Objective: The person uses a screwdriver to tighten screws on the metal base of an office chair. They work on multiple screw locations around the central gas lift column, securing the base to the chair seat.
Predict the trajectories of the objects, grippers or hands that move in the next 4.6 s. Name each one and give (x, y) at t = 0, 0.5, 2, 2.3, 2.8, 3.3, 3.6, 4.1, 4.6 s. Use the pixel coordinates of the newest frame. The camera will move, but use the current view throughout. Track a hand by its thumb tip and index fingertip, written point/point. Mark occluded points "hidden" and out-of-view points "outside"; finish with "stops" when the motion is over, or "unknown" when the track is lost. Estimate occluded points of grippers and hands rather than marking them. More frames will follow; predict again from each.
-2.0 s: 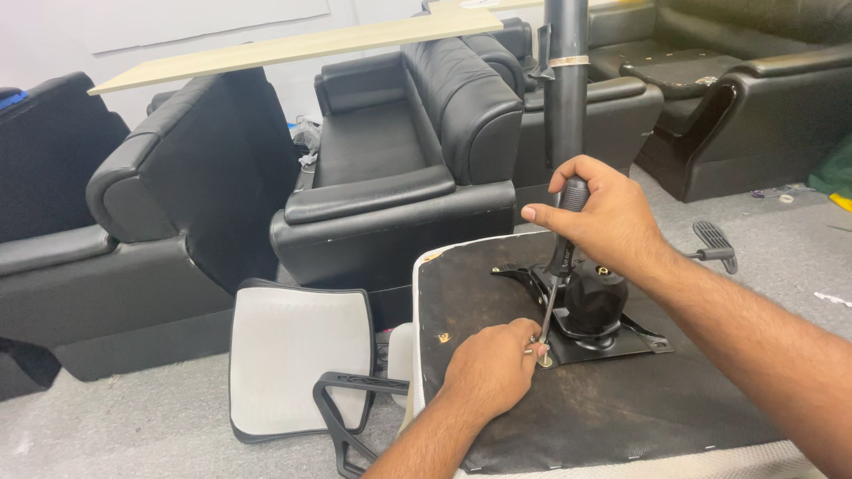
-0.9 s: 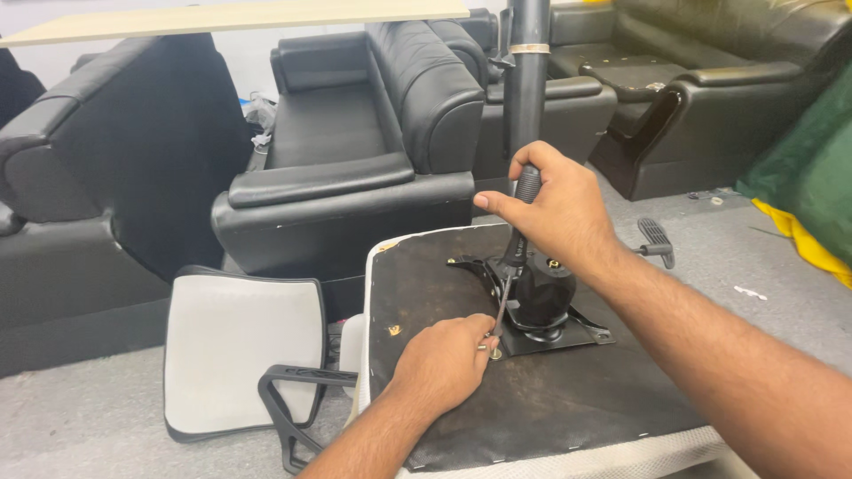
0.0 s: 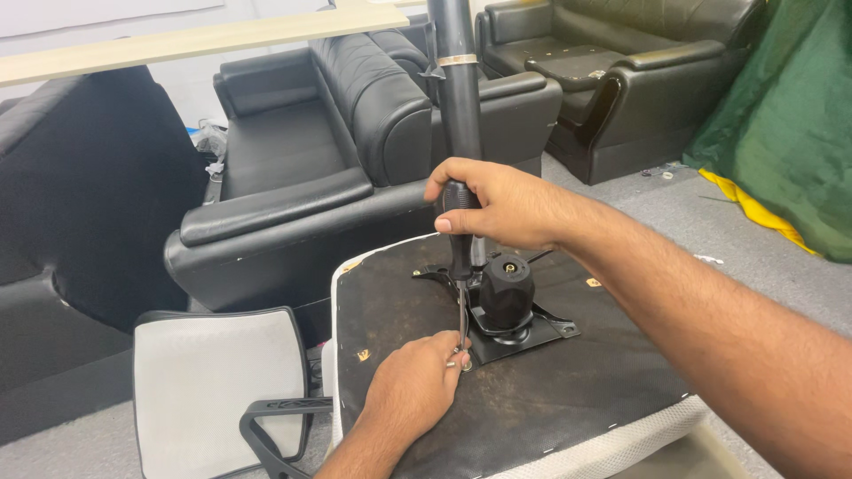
right hand: (439, 229)/(432, 202) (424, 195)/(443, 178) (430, 197)/(438, 171) (438, 186)/(438, 168) (428, 195)/(435, 172) (422, 199)/(430, 175) (434, 191)/(430, 162) (438, 193)/(432, 166) (433, 195)/(429, 158)

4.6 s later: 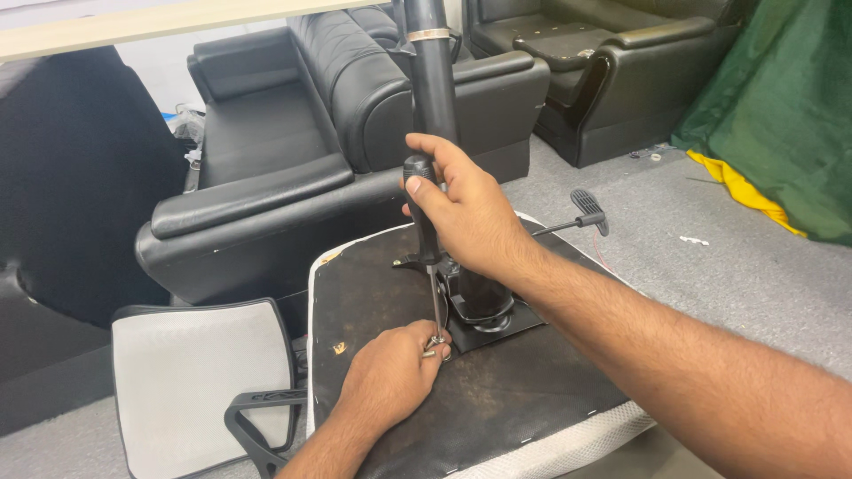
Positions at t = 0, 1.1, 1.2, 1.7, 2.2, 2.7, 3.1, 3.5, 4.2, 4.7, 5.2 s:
black-handled screwdriver: (429, 246) (435, 245) (451, 235) (455, 252) (398, 208) (381, 194) (383, 198) (385, 195) (386, 195) stops
metal screws: (433, 346) (433, 346) (432, 344) (426, 335) (435, 353) (442, 357) (450, 362) (449, 358) stops
left hand: (446, 347)/(441, 348) (446, 345)/(436, 351) (446, 344)/(436, 350) (438, 334)/(427, 337) (433, 353)/(426, 349) (437, 362)/(425, 351) (444, 363)/(436, 353) stops
right hand: (410, 184)/(407, 144) (414, 178)/(409, 149) (435, 164)/(430, 134) (442, 180)/(440, 153) (388, 170)/(389, 137) (370, 167)/(367, 140) (368, 170)/(374, 145) (370, 168)/(378, 142) (371, 168)/(380, 142) (366, 165)/(381, 139) (383, 152)/(387, 125)

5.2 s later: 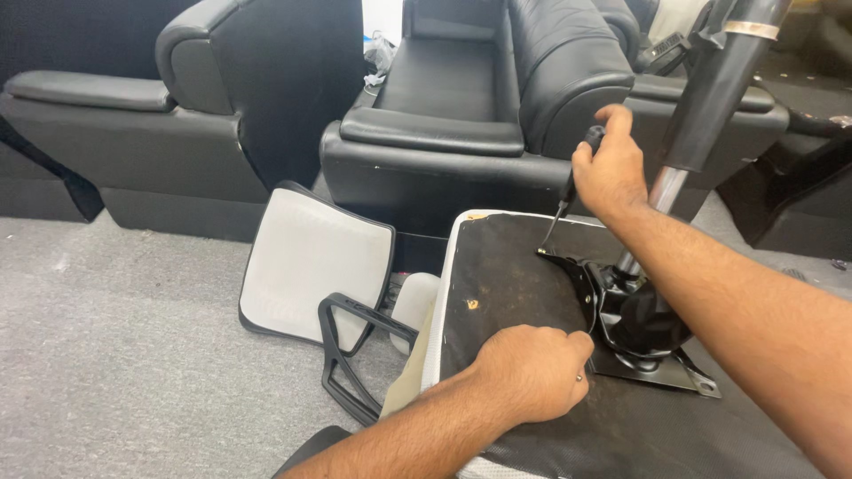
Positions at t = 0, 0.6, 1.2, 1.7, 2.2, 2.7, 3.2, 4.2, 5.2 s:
metal screws: (579, 377) (578, 377) (552, 311) (562, 341) (549, 313) hidden hidden hidden hidden
left hand: (573, 378)/(562, 363) (576, 372)/(565, 363) (577, 310)/(546, 318) (583, 339)/(545, 340) (569, 312)/(540, 323) (550, 236)/(533, 246) (524, 246)/(531, 238) (524, 245)/(532, 244) (523, 246)/(535, 246)
right hand: (584, 144)/(601, 118) (575, 144)/(592, 123) (575, 154)/(594, 148) (585, 153)/(606, 129) (583, 153)/(603, 126) (576, 154)/(589, 133) (577, 147)/(592, 131) (573, 151)/(590, 129) (566, 154)/(587, 135)

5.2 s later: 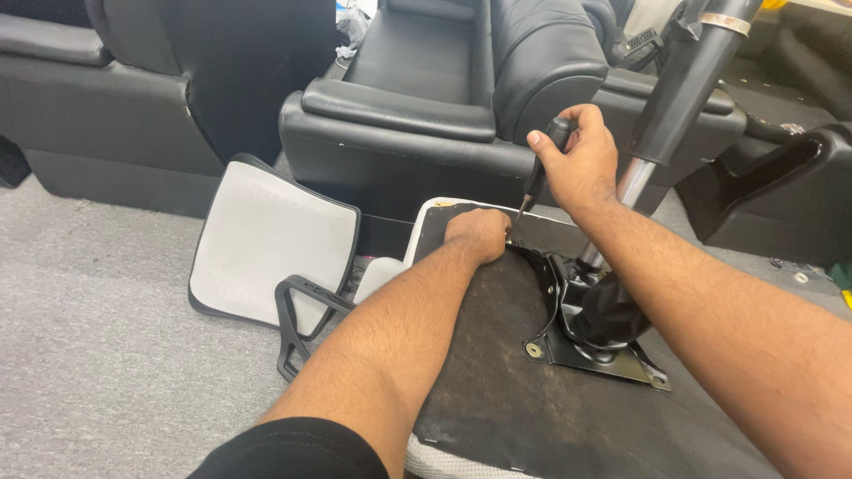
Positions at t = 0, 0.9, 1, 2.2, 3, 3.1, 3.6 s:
right hand: (541, 142)/(564, 124) (545, 139)/(560, 125) (553, 135)/(573, 108) (549, 138)/(563, 119) (552, 135)/(568, 112) (548, 138)/(564, 117) (555, 133)/(574, 108)

